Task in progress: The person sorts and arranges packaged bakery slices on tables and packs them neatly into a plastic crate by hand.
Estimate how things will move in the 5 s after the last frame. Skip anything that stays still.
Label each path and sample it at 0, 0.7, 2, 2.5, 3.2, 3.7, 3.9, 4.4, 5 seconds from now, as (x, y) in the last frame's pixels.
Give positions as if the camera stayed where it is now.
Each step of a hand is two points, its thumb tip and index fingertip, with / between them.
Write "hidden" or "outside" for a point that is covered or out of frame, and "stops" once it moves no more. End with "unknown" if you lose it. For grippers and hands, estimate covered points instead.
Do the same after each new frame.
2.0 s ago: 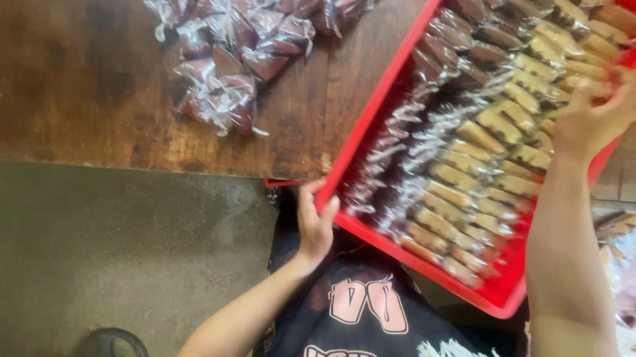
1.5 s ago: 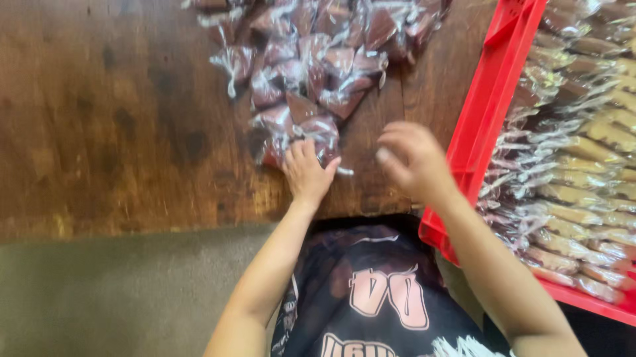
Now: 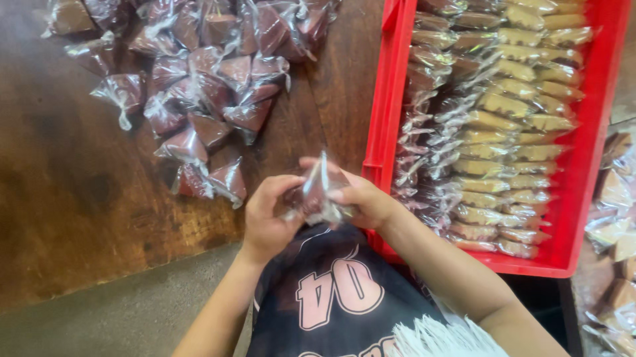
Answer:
bagged brown cake slice: (320, 190) (415, 110) hidden hidden hidden hidden hidden hidden hidden
bagged brown cake slice: (210, 129) (210, 129) (226, 141) (291, 174) (294, 187) (287, 194) (342, 202) (395, 134) hidden
bagged brown cake slice: (229, 180) (229, 180) (229, 180) (231, 180) (279, 207) (286, 219) (330, 221) (391, 146) hidden
left hand: (304, 208)/(295, 181) (276, 204)/(236, 170) (230, 152)/(214, 146) (234, 189)/(238, 179) (282, 212)/(287, 176) (257, 177)/(248, 161) (210, 172)/(172, 150) (256, 92)/(228, 55) (251, 111)/(226, 85)
right hand: (335, 194)/(303, 165) (398, 123)/(419, 63) (270, 181)/(262, 179) (275, 189)/(271, 176) (283, 189)/(279, 168) (278, 201)/(272, 173) (347, 227)/(330, 174) (387, 148)/(389, 110) (374, 145)/(386, 91)

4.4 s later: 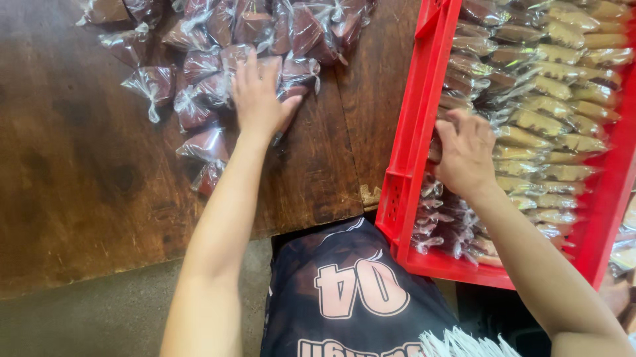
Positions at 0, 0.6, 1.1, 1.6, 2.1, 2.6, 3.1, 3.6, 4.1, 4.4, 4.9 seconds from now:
bagged brown cake slice: (300, 71) (300, 71) (301, 65) (303, 70) (369, 158) outside outside (288, 64) (329, 151) (333, 151) (326, 151)
bagged brown cake slice: hidden hidden hidden hidden hidden hidden hidden (283, 175) (283, 175) (283, 175) (294, 181)
left hand: (297, 98)/(272, 59) (290, 116)/(267, 90) (296, 87)/(290, 66) (301, 82)/(301, 55) (332, 152)/(339, 112) outside unknown
right hand: (430, 162)/(437, 124) (416, 157)/(435, 103) (426, 170)/(428, 138) (420, 156)/(427, 108) (365, 165)/(350, 155) outside outside (283, 83)/(283, 59) (326, 161)/(326, 143) (330, 162)/(326, 148) (333, 161)/(318, 147)

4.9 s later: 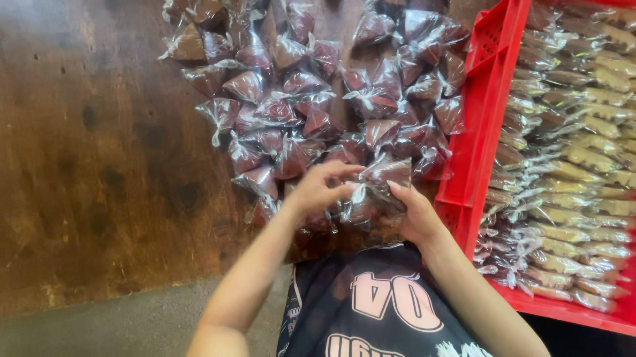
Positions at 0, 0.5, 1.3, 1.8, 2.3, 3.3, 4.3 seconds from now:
bagged brown cake slice: (390, 176) (374, 188) (526, 264) (481, 219) hidden hidden hidden
bagged brown cake slice: (360, 203) (375, 213) (529, 237) (492, 198) hidden hidden hidden
bagged brown cake slice: hidden (338, 130) (338, 130) (338, 130) (338, 130) (325, 128) (436, 240)
left hand: (351, 181)/(355, 160) (280, 124)/(270, 112) (461, 241)/(477, 185) (421, 203)/(410, 152) (298, 159)/(266, 127) (328, 146)/(314, 116) (310, 137)/(297, 119)
right hand: (394, 186)/(376, 173) (381, 206)/(365, 185) (527, 287)/(512, 244) (478, 240)/(478, 196) (463, 229)/(481, 159) (381, 206)/(385, 167) (431, 256)/(432, 231)

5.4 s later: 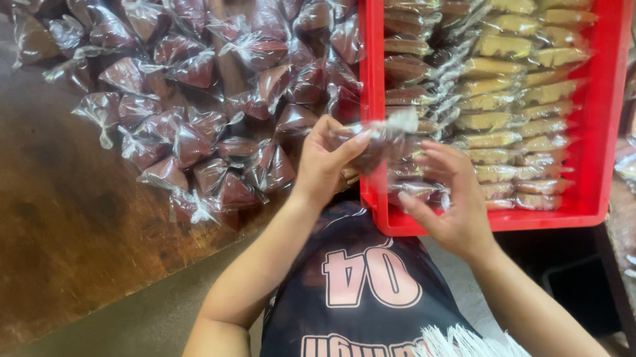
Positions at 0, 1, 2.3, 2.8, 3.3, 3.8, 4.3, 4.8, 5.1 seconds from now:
bagged brown cake slice: (417, 191) (422, 214) (407, 195) hidden hidden hidden hidden hidden hidden
bagged brown cake slice: (380, 144) (426, 183) hidden hidden hidden hidden hidden hidden hidden
left hand: (364, 145)/(351, 138) (416, 185)/(440, 161) (242, 123)/(234, 113) (334, 137)/(324, 101) (264, 154)/(255, 134) outside unknown
right hand: (400, 204)/(416, 153) (433, 223)/(430, 196) (381, 133)/(389, 93) (403, 134)/(404, 110) (251, 113)/(258, 82) outside outside outside (181, 13)/outside

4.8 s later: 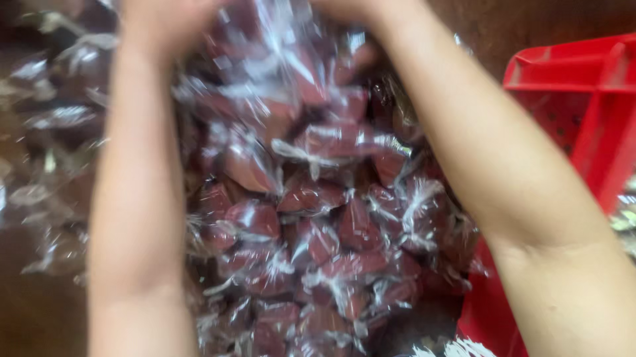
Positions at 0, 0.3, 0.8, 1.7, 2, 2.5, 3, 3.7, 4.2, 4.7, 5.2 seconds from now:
bagged brown cake slice: hidden hidden hidden hidden hidden hidden hidden (383, 222) outside outside hidden
left hand: (239, 13)/outside (286, 170)/(270, 125) (258, 319)/(248, 297) outside outside outside (385, 350)/(399, 311) (385, 271)/(382, 247) outside/(496, 342) outside outside
right hand: (302, 13)/(318, 8) (314, 160)/(319, 104) (338, 303)/(336, 287) outside outside outside outside outside outside outside outside

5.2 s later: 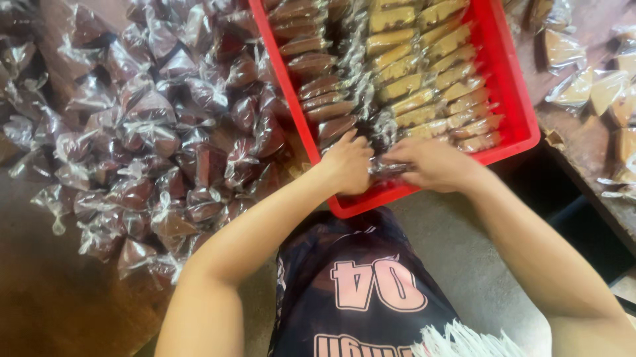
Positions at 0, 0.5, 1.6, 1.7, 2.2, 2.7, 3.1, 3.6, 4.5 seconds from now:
bagged brown cake slice: (390, 169) (373, 173) (366, 154) (366, 154) (366, 154) (366, 154) (366, 154) (366, 154) hidden
bagged brown cake slice: hidden hidden outside outside (225, 174) (239, 183) (239, 169) (266, 171) (363, 152)
bagged brown cake slice: hidden hidden hidden hidden (169, 15) (188, 13) (208, 32) (225, 121) (361, 134)
left hand: (370, 179)/(363, 169) (361, 191)/(361, 186) (207, 3)/outside outside (222, 73)/(218, 53) (205, 41)/(191, 6) (218, 47)/(210, 20) (193, 113)/(207, 114) (359, 145)/(365, 134)
right hand: (405, 178)/(384, 158) (382, 172)/(382, 172) (264, 179)/(261, 155) (245, 157)/(254, 131) (215, 190)/(219, 167) (226, 199)/(236, 178) (222, 185)/(234, 165) (267, 188)/(269, 147) (374, 135)/(365, 126)

